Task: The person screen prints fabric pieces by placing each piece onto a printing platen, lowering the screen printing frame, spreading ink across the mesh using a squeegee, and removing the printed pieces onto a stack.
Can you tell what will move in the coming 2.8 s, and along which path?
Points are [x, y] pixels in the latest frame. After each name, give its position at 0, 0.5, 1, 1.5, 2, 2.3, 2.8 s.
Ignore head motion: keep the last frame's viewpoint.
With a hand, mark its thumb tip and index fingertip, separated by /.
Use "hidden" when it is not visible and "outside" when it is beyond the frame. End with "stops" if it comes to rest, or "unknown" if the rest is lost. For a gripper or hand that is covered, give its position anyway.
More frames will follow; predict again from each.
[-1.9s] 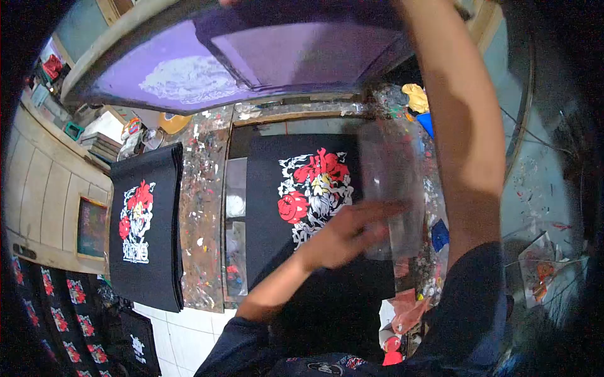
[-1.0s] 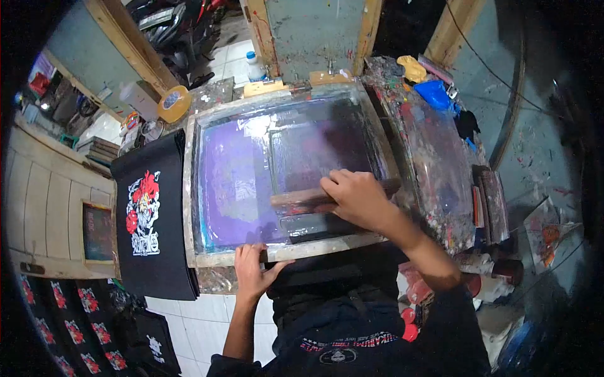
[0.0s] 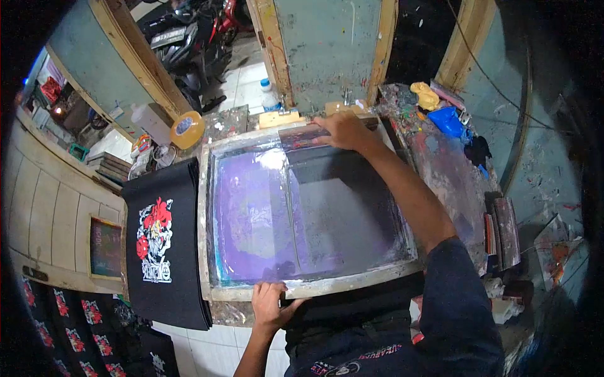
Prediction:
wooden screen printing frame with purple mesh: [302, 205] [302, 210] [304, 206] [306, 210] [308, 203] [307, 101] [348, 64]
wooden squeegee: [328, 134] [355, 252] [337, 151] [357, 272] [365, 214] [335, 16] hidden
black fabric piece with skull and roses print: [362, 214] [362, 214] [362, 214] [362, 214] [362, 214] [345, 220] [353, 220]
left hand: [305, 298]/[285, 291] [307, 298]/[285, 286] [306, 297]/[286, 290] [305, 297]/[287, 289] [282, 274]/[240, 268] [322, 146]/[298, 133] [290, 142]/[270, 141]
right hand: [319, 143]/[320, 124] [350, 254]/[348, 245] [321, 161]/[330, 146] [353, 283]/[354, 270] [353, 246]/[360, 195] [303, 81]/[348, 15] [413, 28]/outside

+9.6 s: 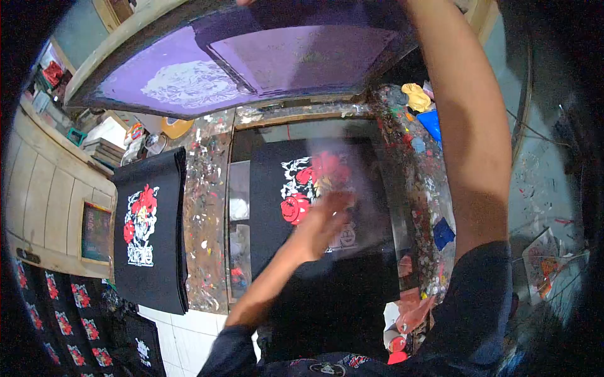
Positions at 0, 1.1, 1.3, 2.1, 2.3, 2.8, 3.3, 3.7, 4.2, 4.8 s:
wooden screen printing frame with purple mesh: hidden [278, 205] [274, 205] [279, 201] [279, 205] [279, 209] [241, 172] [232, 97] [277, 51] [436, 10]
wooden squeegee: hidden [326, 228] [330, 259] [312, 140] [316, 200] [325, 275] [290, 108] hidden hidden hidden
black fabric piece with skull and roses print: [321, 217] [321, 217] [321, 217] [321, 217] [321, 217] [321, 217] [321, 217] [321, 217] [309, 212] [298, 220]

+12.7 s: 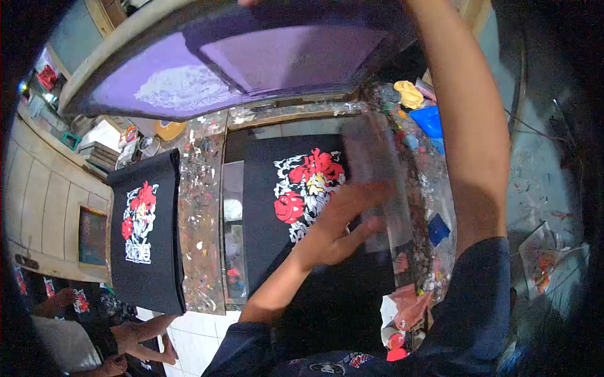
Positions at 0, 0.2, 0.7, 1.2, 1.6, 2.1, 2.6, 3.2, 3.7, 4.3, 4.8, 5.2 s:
wooden screen printing frame with purple mesh: [241, 61] [264, 172] [271, 201] [266, 203] [266, 203] [267, 203] [269, 202] [257, 203] [263, 206] [272, 204] [271, 206] [275, 212]
wooden squeegee: hidden [305, 141] [318, 258] [323, 259] [302, 138] [305, 135] [331, 194] [350, 146] [286, 138] [302, 208] [303, 164] [320, 264]
clear plastic sheet: [376, 184] [386, 182] [411, 178] stops
left hand: [374, 234]/[368, 182] [260, 253]/[188, 201] [276, 290]/[253, 273] [274, 291]/[252, 277] [273, 290]/[251, 277] [274, 288]/[254, 277] stops
right hand: [258, 14]/outside [287, 197]/[304, 121] [320, 271]/[323, 256] [329, 260]/[326, 250] [292, 152]/[303, 131] [296, 144]/[303, 122] [318, 200]/[337, 193] [341, 147]/[355, 149] [274, 152]/[283, 133] [296, 215]/[297, 198] [293, 176]/[304, 158] [318, 267]/[319, 263]

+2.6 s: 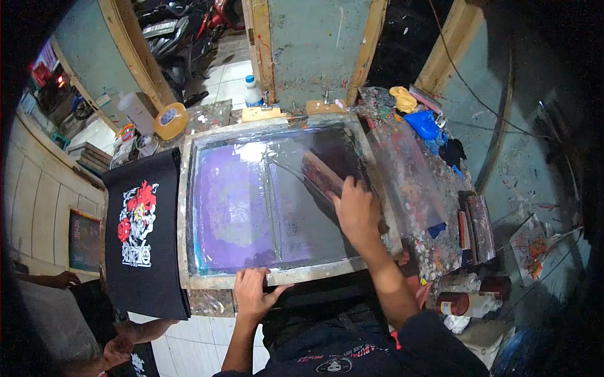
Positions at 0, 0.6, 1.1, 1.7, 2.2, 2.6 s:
wooden screen printing frame with purple mesh: [281, 198] [268, 199] [275, 202] [284, 200] [281, 202] [287, 207]
wooden squeegee: [342, 188] [356, 145] [295, 137] [315, 202] [312, 161] [335, 255]
right hand: [330, 194]/[347, 187] [347, 145]/[360, 148] [283, 150]/[291, 132] [309, 209]/[310, 193] [303, 173]/[313, 156] [333, 258]/[333, 254]

